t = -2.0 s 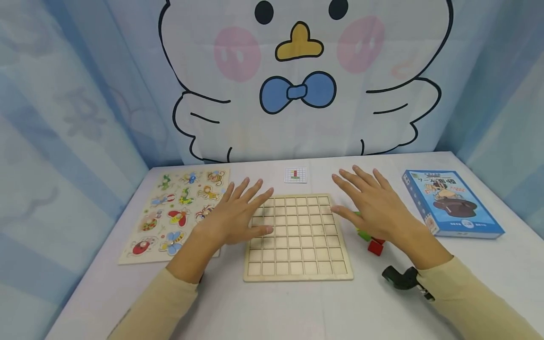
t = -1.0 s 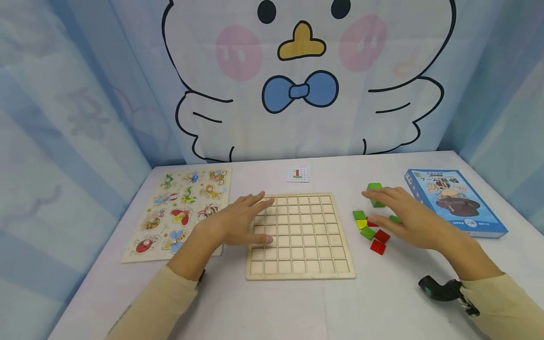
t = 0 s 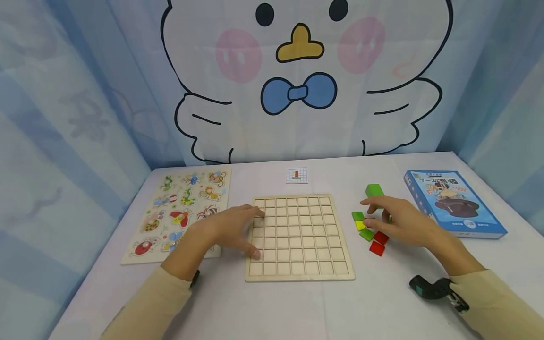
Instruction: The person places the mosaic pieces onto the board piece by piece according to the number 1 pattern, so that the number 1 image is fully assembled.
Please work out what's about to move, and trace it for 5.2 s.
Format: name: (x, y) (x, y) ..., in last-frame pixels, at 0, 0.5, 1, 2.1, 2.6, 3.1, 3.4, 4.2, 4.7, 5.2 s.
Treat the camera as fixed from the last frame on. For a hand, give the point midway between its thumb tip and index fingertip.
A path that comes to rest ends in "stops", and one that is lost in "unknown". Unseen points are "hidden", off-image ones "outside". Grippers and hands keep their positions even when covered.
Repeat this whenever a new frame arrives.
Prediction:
yellow triangular mosaic piece: (360, 226) (360, 226) (361, 222) (359, 212) (356, 210) (348, 199) (337, 196) (305, 196) (289, 201) (282, 210)
left hand: (265, 233) (258, 234) (257, 235) stops
right hand: (363, 213) (357, 217) (358, 219) (356, 208) (352, 209) (347, 194) (337, 191) (305, 193) (289, 198) (280, 205)

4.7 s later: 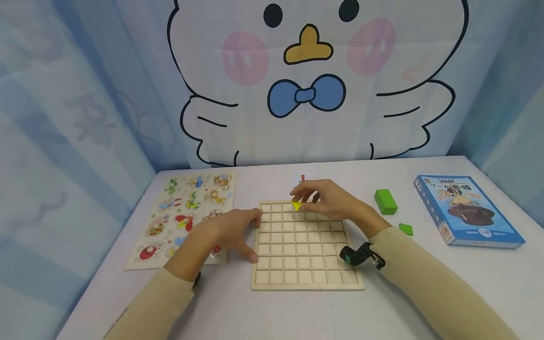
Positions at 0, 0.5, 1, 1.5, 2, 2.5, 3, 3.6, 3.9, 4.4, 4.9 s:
yellow triangular mosaic piece: (297, 206) (289, 215) stops
right hand: (296, 203) (287, 210) (286, 211) (287, 214) (289, 216) (293, 216) (306, 216) (327, 217) (337, 216) (355, 215) (366, 218)

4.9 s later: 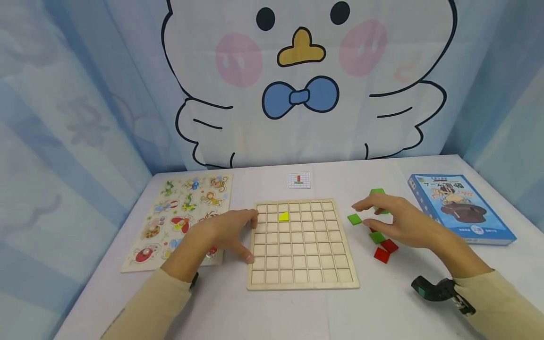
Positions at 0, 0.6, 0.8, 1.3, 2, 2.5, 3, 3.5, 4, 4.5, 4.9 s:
red square mosaic piece: (374, 229) (374, 229) (374, 229) (374, 229) (376, 226) (374, 218) (368, 208) (358, 204) (345, 200) (325, 197) (313, 195)
right hand: (360, 217) (372, 217) (375, 218) (378, 222) (374, 225) (372, 220) (368, 210) (359, 207) (346, 202) (326, 199) (314, 198)

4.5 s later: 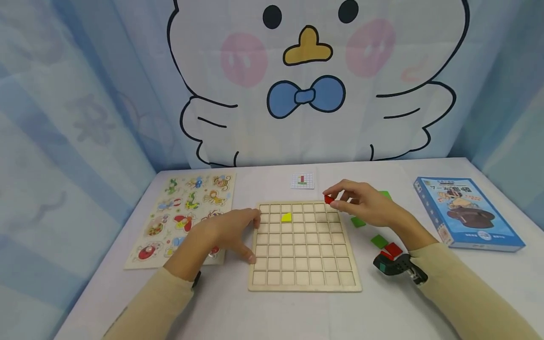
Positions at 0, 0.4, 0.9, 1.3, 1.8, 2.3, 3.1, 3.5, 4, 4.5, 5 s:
red square mosaic piece: (329, 198) (317, 197) (309, 200) (300, 208) (298, 214) stops
right hand: (330, 200) (318, 199) (309, 201) (301, 208) (296, 213) (298, 214) (292, 217) (296, 210) (305, 209) (325, 213) (348, 219)

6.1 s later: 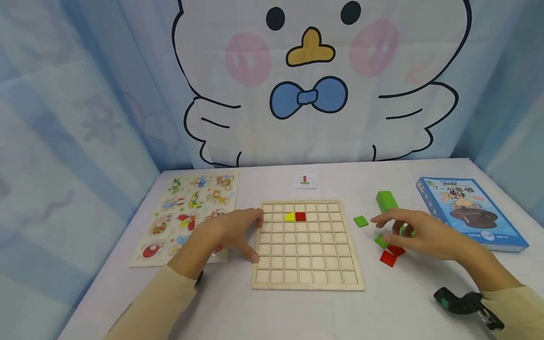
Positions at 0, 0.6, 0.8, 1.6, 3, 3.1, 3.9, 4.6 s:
red square mosaic piece: (396, 250) (396, 250) (396, 250) (396, 242) (372, 214) (370, 213) (349, 200) (335, 191)
right hand: (377, 231) (386, 239) (386, 241) (391, 241) (374, 215) (370, 213) (350, 200) (336, 194)

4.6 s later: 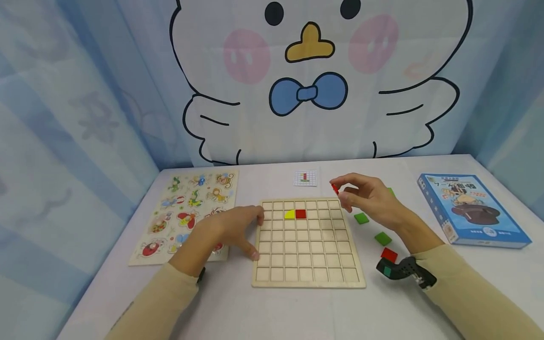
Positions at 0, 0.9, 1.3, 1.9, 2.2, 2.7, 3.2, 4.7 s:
red square mosaic piece: (335, 188) (309, 202) (304, 206) (300, 215) (299, 219) (300, 224) stops
right hand: (337, 191) (311, 203) (306, 209) (299, 215) (298, 219) (300, 220) (302, 221) (335, 225)

